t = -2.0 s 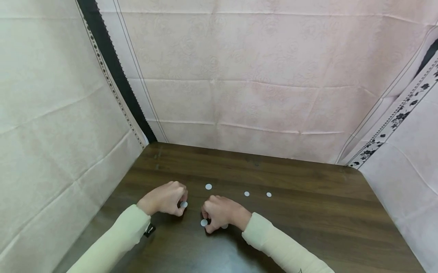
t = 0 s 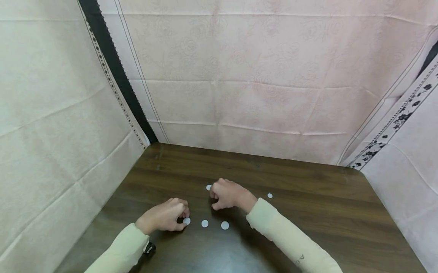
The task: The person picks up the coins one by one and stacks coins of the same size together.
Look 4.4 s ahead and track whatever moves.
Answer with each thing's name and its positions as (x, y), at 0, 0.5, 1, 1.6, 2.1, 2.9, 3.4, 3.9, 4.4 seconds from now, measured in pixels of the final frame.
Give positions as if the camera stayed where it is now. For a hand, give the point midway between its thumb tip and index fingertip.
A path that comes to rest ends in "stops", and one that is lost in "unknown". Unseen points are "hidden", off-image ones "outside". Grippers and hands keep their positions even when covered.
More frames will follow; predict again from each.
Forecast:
large silver coin: (209, 187) (209, 187) (209, 187) (208, 188) (206, 188) (204, 193) (201, 200) (199, 208) (193, 215)
right hand: (211, 202) (211, 191) (209, 190) (208, 189) (207, 190) (204, 195) (201, 203) (199, 211) (193, 219)

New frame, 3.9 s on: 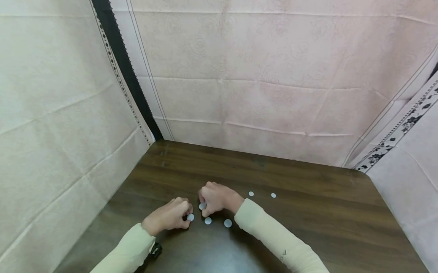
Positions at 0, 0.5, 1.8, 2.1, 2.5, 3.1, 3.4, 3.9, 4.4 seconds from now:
large silver coin: (203, 206) (197, 212) (193, 216) stops
right hand: (203, 208) (197, 216) (193, 220) (193, 221) (192, 220) (193, 220) (192, 220) (199, 215) (225, 199)

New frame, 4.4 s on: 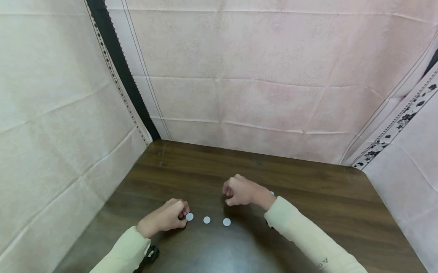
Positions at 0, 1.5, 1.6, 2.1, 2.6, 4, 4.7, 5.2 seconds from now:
small silver coin: hidden (249, 192) (249, 192) (248, 192) (249, 193) (250, 202) (249, 214) (248, 224)
right hand: (224, 198) (251, 193) (251, 192) (251, 192) (252, 193) (253, 204) (250, 215) (248, 225)

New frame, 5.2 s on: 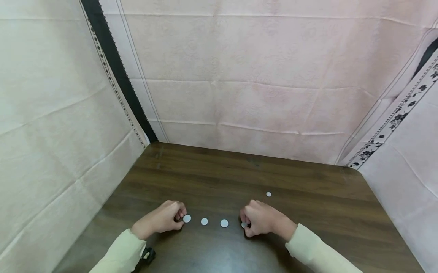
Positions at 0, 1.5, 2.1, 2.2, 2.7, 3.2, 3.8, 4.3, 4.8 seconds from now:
left hand: (182, 221) (235, 223) (239, 226) stops
right hand: (245, 226) (243, 227) (244, 227) (244, 228) (244, 228) (249, 225) (265, 199) (267, 194) (268, 195)

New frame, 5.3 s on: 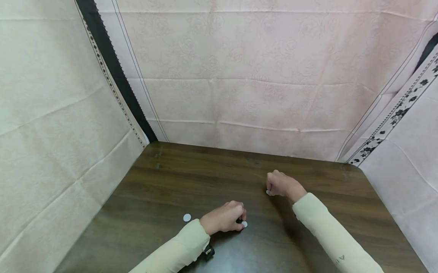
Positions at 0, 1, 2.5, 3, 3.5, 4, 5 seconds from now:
small silver coin: (268, 192) hidden (266, 192) (265, 193) (264, 197) (260, 205) (252, 220)
right hand: (271, 190) (269, 194) (267, 195) (266, 196) (264, 199) (260, 208) (252, 223)

